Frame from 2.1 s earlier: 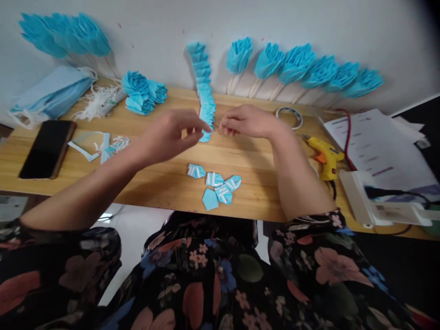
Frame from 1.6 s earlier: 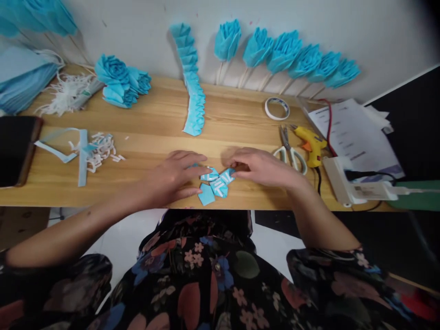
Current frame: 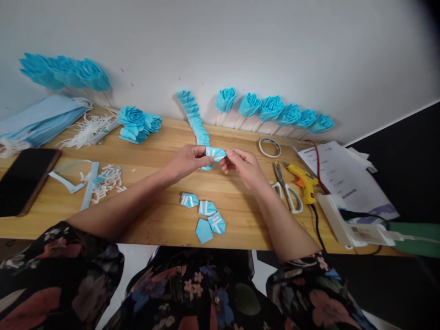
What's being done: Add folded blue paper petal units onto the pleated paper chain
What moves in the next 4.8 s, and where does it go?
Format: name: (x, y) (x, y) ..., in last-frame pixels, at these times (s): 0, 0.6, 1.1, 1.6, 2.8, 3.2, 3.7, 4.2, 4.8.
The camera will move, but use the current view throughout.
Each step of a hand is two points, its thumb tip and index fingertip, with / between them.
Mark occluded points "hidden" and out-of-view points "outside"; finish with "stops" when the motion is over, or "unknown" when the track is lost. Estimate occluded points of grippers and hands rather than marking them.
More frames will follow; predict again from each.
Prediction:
folded blue petal with white tape strips: (216, 154) (215, 150) (217, 145) (219, 151) (213, 149) (213, 153) (213, 153) (215, 154) (218, 159)
left hand: (216, 160)/(213, 163) (213, 152)/(204, 157) (207, 146)/(206, 142) (214, 158)/(214, 158) (216, 156)/(209, 158) (217, 160)/(212, 161) (213, 159)/(207, 163) (214, 159)/(208, 162) (215, 163)/(209, 163)
right hand: (226, 151)/(222, 160) (220, 157)/(219, 163) (222, 155)/(222, 160) (219, 159)/(219, 164) (219, 157)/(220, 163) (216, 162)/(224, 169) (216, 161)/(220, 168) (218, 161)/(224, 169) (216, 165)/(223, 171)

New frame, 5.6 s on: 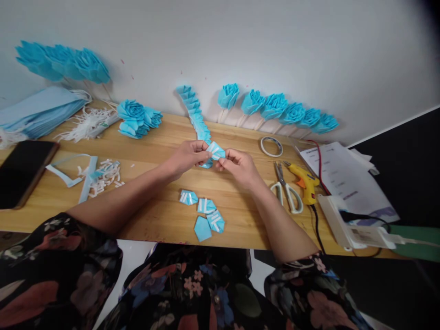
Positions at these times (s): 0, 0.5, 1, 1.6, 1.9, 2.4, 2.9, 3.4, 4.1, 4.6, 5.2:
folded blue petal with white tape strips: (216, 151) (215, 149) (213, 147) (210, 143) (207, 140) (201, 137) (201, 138) (202, 132) (185, 146) stops
left hand: (213, 156)/(207, 158) (213, 154)/(206, 156) (213, 151)/(204, 153) (210, 146)/(200, 150) (206, 141)/(198, 147) (201, 138)/(193, 145) (201, 138)/(194, 145) (201, 133)/(195, 141) (203, 114)/(202, 120) (213, 103)/(215, 99) (229, 102)/(225, 88)
right hand: (216, 160)/(224, 167) (227, 147)/(221, 155) (250, 137)/(254, 123) (249, 124)/(262, 103) (237, 122)/(236, 105) (232, 107)/(231, 114) (227, 100)/(228, 104) (219, 124)/(214, 129) (218, 114)/(219, 119) (222, 114)/(222, 116) (223, 114)/(222, 116)

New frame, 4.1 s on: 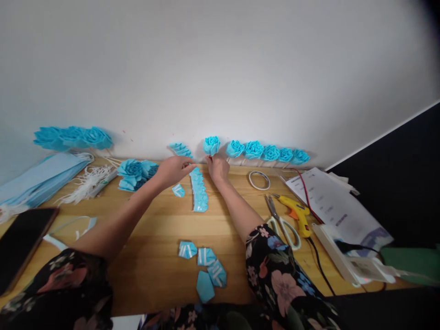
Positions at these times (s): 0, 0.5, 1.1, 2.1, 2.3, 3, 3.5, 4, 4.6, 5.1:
left hand: (194, 164)/(193, 167) (201, 152)/(203, 147) (214, 151)/(210, 140) (211, 154)/(209, 143) (213, 153)/(211, 141) (214, 151)/(213, 147) (216, 151)/(214, 141) (217, 149)/(214, 140) (211, 152)/(208, 139) (217, 154)/(220, 142)
right hand: (207, 157)/(209, 159) (211, 157)/(211, 157) (212, 157)/(211, 157) (212, 156)/(213, 158) (213, 157)/(213, 156) (212, 156)/(213, 157) (212, 156)/(213, 159) (212, 157)/(212, 158) (215, 161)/(215, 159) (239, 171)/(236, 171)

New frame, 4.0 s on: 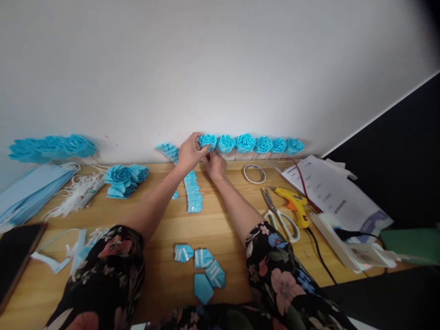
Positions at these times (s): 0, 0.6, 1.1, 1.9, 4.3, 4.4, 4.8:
left hand: (207, 147)/(203, 138) (201, 150)/(197, 136) (207, 152)/(209, 138) (224, 175)/(226, 166) unknown
right hand: (204, 155)/(205, 156) (208, 158)/(208, 157) (233, 167)/(230, 167) (242, 167)/(238, 163) (175, 190)/(180, 189) (172, 190)/(177, 189) (177, 198)/(178, 196)

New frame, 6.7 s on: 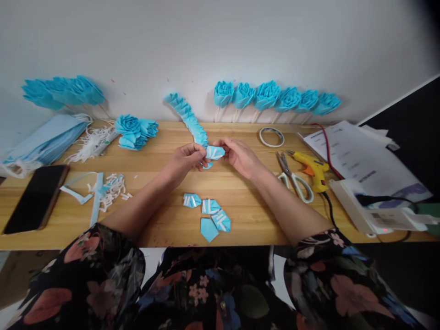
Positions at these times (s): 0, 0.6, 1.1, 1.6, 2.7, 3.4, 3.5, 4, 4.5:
folded blue petal with white tape strips: (215, 152) (215, 152) (214, 157) (210, 154) (213, 151) (215, 153) (214, 153) (219, 141) (215, 144)
left hand: (211, 151)/(204, 155) (217, 155)/(212, 158) (215, 165)/(209, 167) (208, 160)/(203, 165) (211, 160)/(212, 158) (209, 159)/(212, 161) (208, 159)/(210, 160) (156, 151)/(156, 151) (150, 163)/(145, 143)
right hand: (223, 138)/(216, 146) (220, 153)/(221, 160) (215, 163)/(224, 168) (217, 158)/(217, 163) (215, 160)/(217, 163) (215, 161)/(216, 166) (215, 160)/(217, 165) (222, 150)/(224, 154) (219, 152)/(222, 157)

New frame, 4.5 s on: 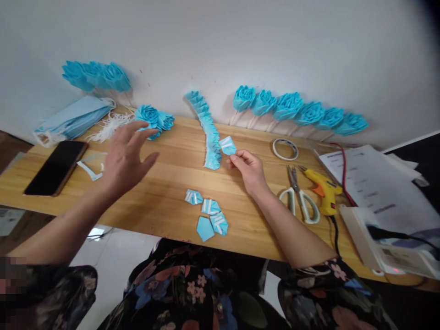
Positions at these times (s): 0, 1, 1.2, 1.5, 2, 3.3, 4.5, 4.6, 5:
folded blue petal with white tape strips: (228, 146) (230, 155) (231, 154) (227, 156) (231, 152) (228, 156) (217, 157) (223, 160) (229, 163)
left hand: (162, 153)/(161, 134) (210, 137)/(208, 139) (167, 134)/(166, 142) (158, 150)/(150, 156) (227, 154)/(226, 158) (224, 156)/(225, 156) (201, 151)/(198, 157) (206, 149)/(203, 156) (218, 151)/(217, 158)
right hand: (230, 155)/(232, 160) (234, 154)/(233, 158) (234, 153)/(234, 157) (231, 155)/(231, 159) (233, 153)/(231, 156) (231, 158)/(228, 159) (233, 154)/(228, 147) stops

